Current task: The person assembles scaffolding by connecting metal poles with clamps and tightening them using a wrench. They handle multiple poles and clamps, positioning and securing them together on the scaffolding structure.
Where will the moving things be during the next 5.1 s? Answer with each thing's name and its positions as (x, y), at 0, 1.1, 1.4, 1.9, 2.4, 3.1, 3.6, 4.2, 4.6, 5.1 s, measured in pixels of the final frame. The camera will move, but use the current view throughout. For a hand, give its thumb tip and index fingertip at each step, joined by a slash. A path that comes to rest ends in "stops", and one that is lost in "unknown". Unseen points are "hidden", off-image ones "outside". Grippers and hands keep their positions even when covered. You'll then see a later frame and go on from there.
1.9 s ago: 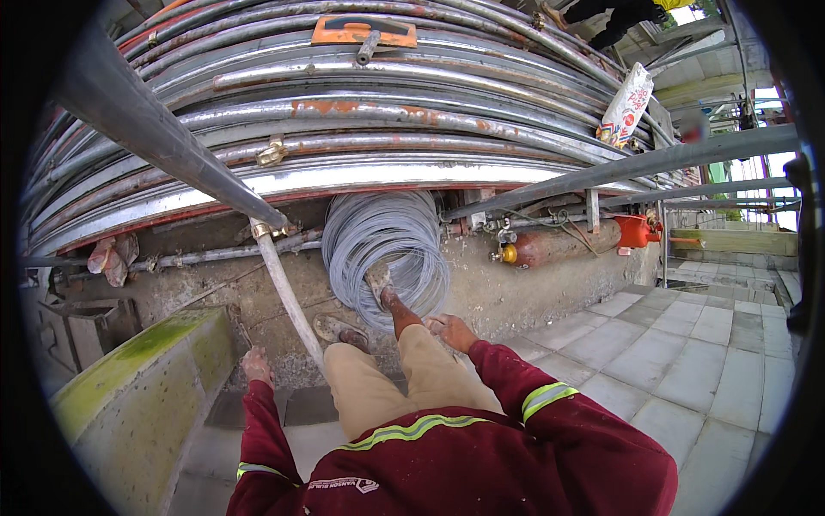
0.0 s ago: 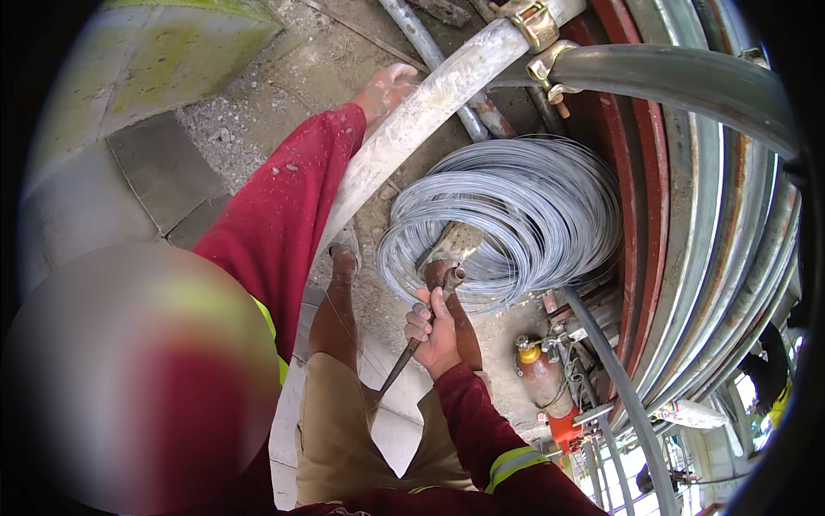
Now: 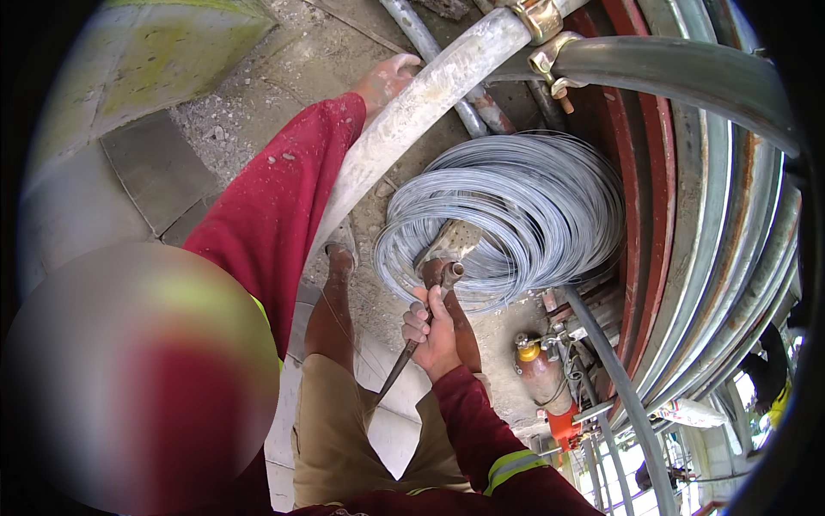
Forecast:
ratchet scaffold wrench: (418, 332) (431, 317) (441, 314) (486, 292) (544, 173) (536, 239) (540, 205) (557, 184) (388, 289) (328, 275)
short rusty steel pipe: (474, 98) (483, 104) (470, 127) (448, 143) (450, 142) (423, 128) (235, 175) (91, 337) (122, 345) (125, 356)
whitish scaffold pipe: (406, 119) (406, 119) (406, 119) (406, 119) (406, 119) (406, 119) (406, 119) (406, 119) (406, 119) (352, 206)
left hand: (425, 75)/(424, 64) (456, 68)/(446, 67) (424, 96)/(414, 85) (376, 120)/(372, 108) (404, 124)/(403, 108) (246, 59)/(240, 69) (52, 252)/(57, 263) (73, 399)/(85, 409) (94, 420)/(107, 432) (115, 413)/(89, 399)
right hand: (442, 290)/(421, 292) (446, 283)/(419, 285) (459, 283)/(437, 284) (479, 283)/(463, 281) (546, 182)/(556, 186) (524, 240)/(529, 244) (542, 211)/(551, 214) (546, 200)/(545, 184) (397, 242)/(391, 232) (356, 225)/(339, 219)

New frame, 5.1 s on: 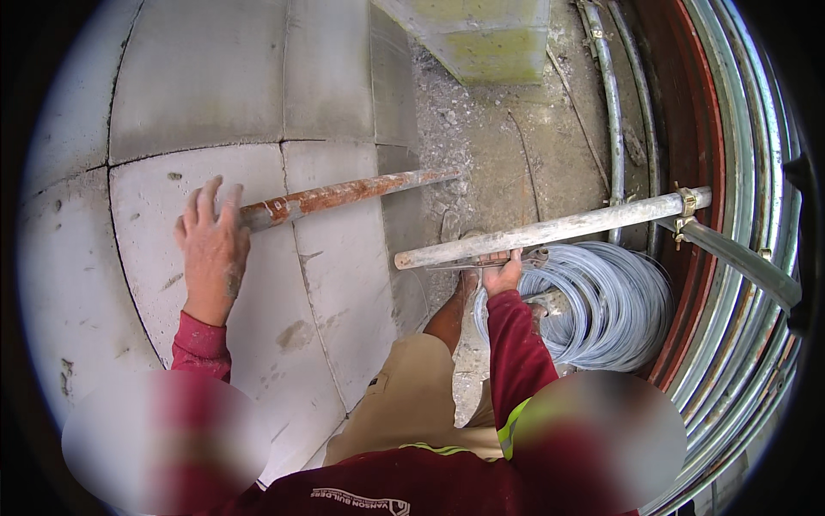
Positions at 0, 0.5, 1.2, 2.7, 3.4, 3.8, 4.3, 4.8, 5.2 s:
ratchet scaffold wrench: (477, 264) (461, 245) (465, 236) (486, 255) (489, 253) (483, 263) (432, 343) (479, 297) (610, 128)
short rusty steel pipe: (338, 195) (354, 192) (340, 222) (391, 249) (412, 251) (425, 257) (419, 247) (436, 198) (489, 141)
whitish scaffold pipe: (554, 231) (554, 215) (554, 214) (552, 222) (556, 227) (552, 228) (554, 231) (563, 228) (538, 239)
left hand: (249, 225)/(239, 188) (276, 215)/(285, 184) (281, 239)/(290, 214) (379, 287)/(394, 294) (383, 256)/(423, 258) (385, 238)/(410, 233) (391, 236)/(413, 228) (382, 241)/(410, 234) (374, 252)/(404, 240)
right hand: (521, 245)/(511, 234) (503, 232)/(493, 218) (504, 226)/(497, 213) (513, 233)/(499, 225) (509, 236)/(496, 234) (512, 243)/(500, 237) (421, 340)/(431, 323) (454, 323)/(468, 297) (601, 147)/(596, 154)

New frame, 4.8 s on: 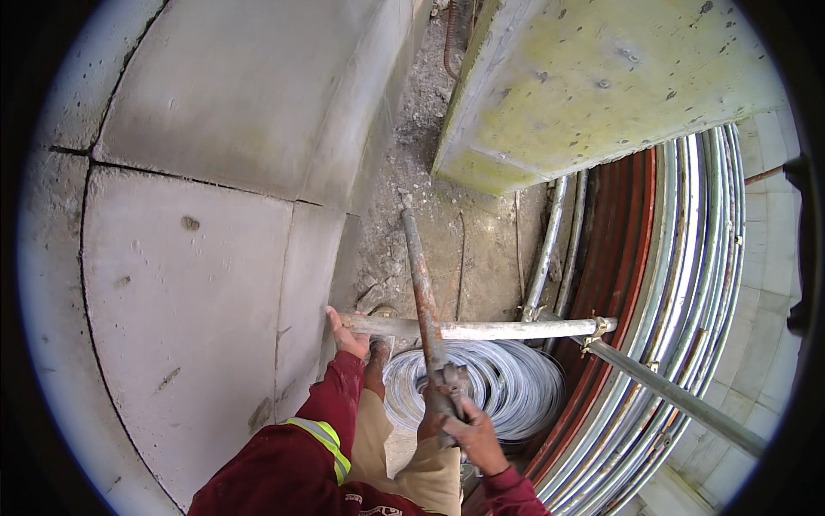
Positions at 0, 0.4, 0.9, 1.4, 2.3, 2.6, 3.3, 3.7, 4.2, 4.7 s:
ratchet scaffold wrench: (456, 397) (592, 311) (607, 273) (614, 281) (601, 290) (605, 294) (555, 359) (540, 368) (443, 367) (528, 496)
short rusty steel pipe: (427, 310) (491, 279) (520, 256) (515, 254) (507, 263) (522, 270) (463, 302) (470, 317) (381, 286) (352, 249)
whitish scaffold pipe: (483, 330) (460, 334) (461, 324) (472, 303) (465, 297) (480, 294) (463, 292) (500, 298) stops
left hand: (323, 312)/(346, 309) (313, 321)/(343, 316) (320, 289)/(342, 292) (338, 249)/(352, 255) (335, 249)/(349, 253) (349, 235)/(352, 239) (346, 249)/(365, 254) (373, 268)/(382, 273) (389, 295)/(367, 267) (318, 234)/(308, 228)
right hand: (439, 417)/(441, 395) (584, 323)/(575, 321) (592, 284)/(601, 276) (597, 272)/(606, 271) (590, 283)/(594, 282) (597, 281)/(597, 285) (550, 349)/(552, 349) (534, 349)/(530, 346) (442, 344)/(429, 347) (512, 496)/(509, 499)

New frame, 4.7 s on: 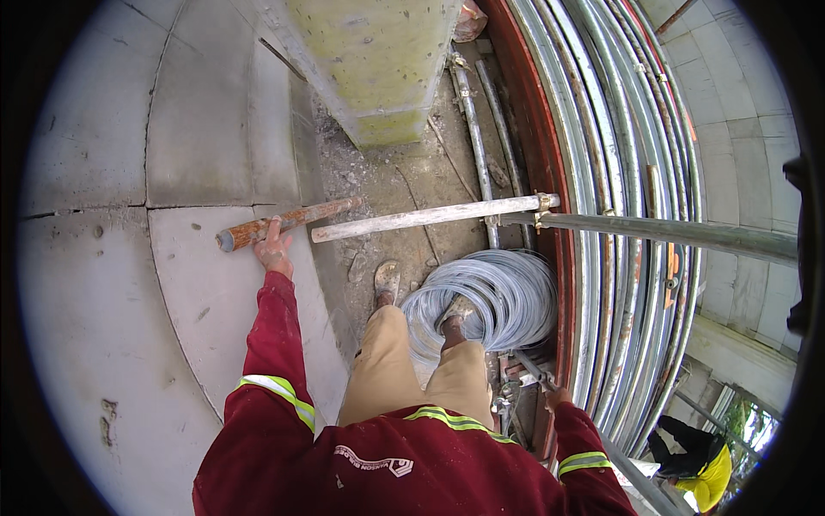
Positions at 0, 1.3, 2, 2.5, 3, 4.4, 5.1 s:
ratchet scaffold wrench: (547, 384) (427, 417) (469, 405) (428, 421) (438, 432) (406, 440) (413, 458)
left hand: (262, 219)/(257, 221) (316, 245)/(308, 243) (306, 282)/(303, 282) (307, 253)/(302, 252) (329, 234)/(327, 230) (549, 387)/(556, 354) (653, 428)/(660, 413)
right hand: (530, 389)/(531, 393) (420, 420)/(414, 426) (462, 414)/(457, 420) (422, 426)/(422, 428) (427, 435)/(423, 439) (407, 436)/(398, 437) (409, 462)/(401, 459)

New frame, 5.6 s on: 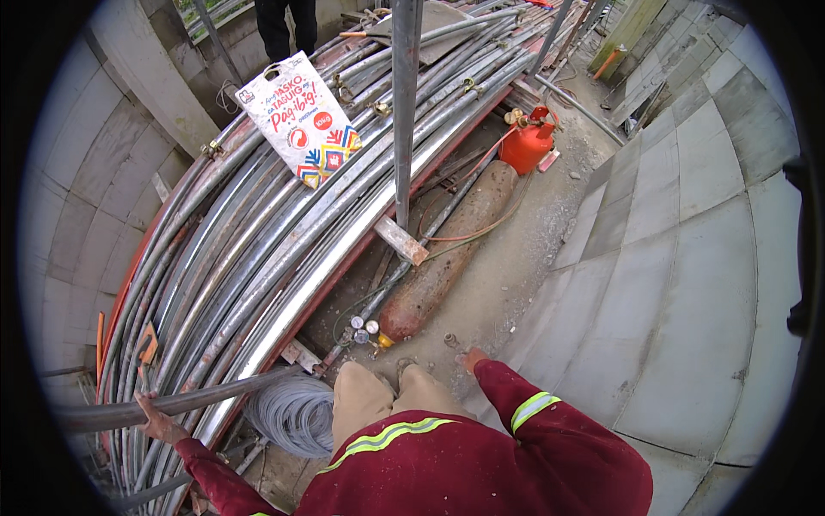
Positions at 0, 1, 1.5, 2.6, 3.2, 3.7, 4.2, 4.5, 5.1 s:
ratchet scaffold wrench: (456, 346) (532, 347) hidden (581, 240) (571, 243) (531, 179) (408, 76) (384, 72) (348, 72)
long galvanized pipe: (380, 54) (380, 54) (380, 54) (380, 54) (380, 54) (380, 54) (380, 54) (380, 54) (364, 70)
left hand: (141, 394)/(139, 391) (273, 364)/(269, 362) (667, 232)/(684, 212) (449, 116)/(434, 105) (419, 124)/(411, 135) (415, 123)/(405, 129) (343, 74)/(336, 74) (314, 81)/(307, 78) (321, 88)/(320, 95)
right hand: (457, 357)/(469, 358) (516, 354)/(517, 360) (545, 323)/(546, 331) (569, 231)/(569, 234) (571, 252)/(574, 255) (532, 191)/(533, 195) (417, 78)/(413, 85) (382, 70)/(379, 78) (355, 73)/(360, 76)

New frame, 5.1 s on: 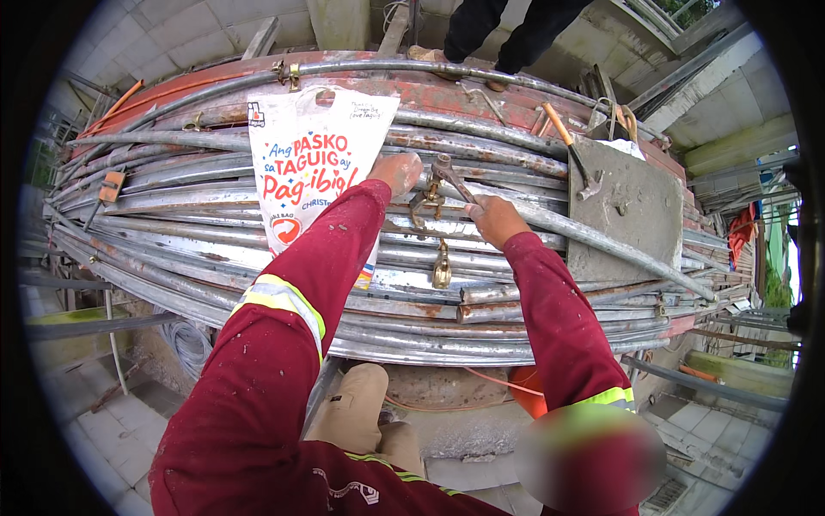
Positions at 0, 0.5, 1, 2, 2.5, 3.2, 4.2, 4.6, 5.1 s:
ratchet scaffold wrench: (464, 191) (448, 233) (456, 258) (416, 265) (421, 265) (399, 262) (443, 249) (388, 242) (387, 250)
long galvanized pipe: (496, 200) (493, 216) (477, 226) (474, 227) (467, 224) (457, 226) (478, 237) (482, 235) (472, 237)
brass scaffold clamp: (428, 196) (423, 205) (427, 215) (426, 214) (423, 209) (424, 214) stops
left hand: (421, 161)/(417, 162) (445, 177)/(438, 178) (432, 193)/(429, 193) (423, 193)/(407, 191) (419, 213)/(413, 193) (426, 218)/(413, 198) (426, 223)/(413, 201) (425, 224)/(411, 199) (432, 227)/(416, 200)
right hand: (465, 209)/(471, 213) (453, 243)/(453, 246) (457, 273)/(452, 276) (410, 287)/(403, 293) (431, 231)/(409, 244) (372, 293)/(371, 303) (440, 261)/(442, 261) (372, 248)/(369, 255) (377, 252)/(377, 260)

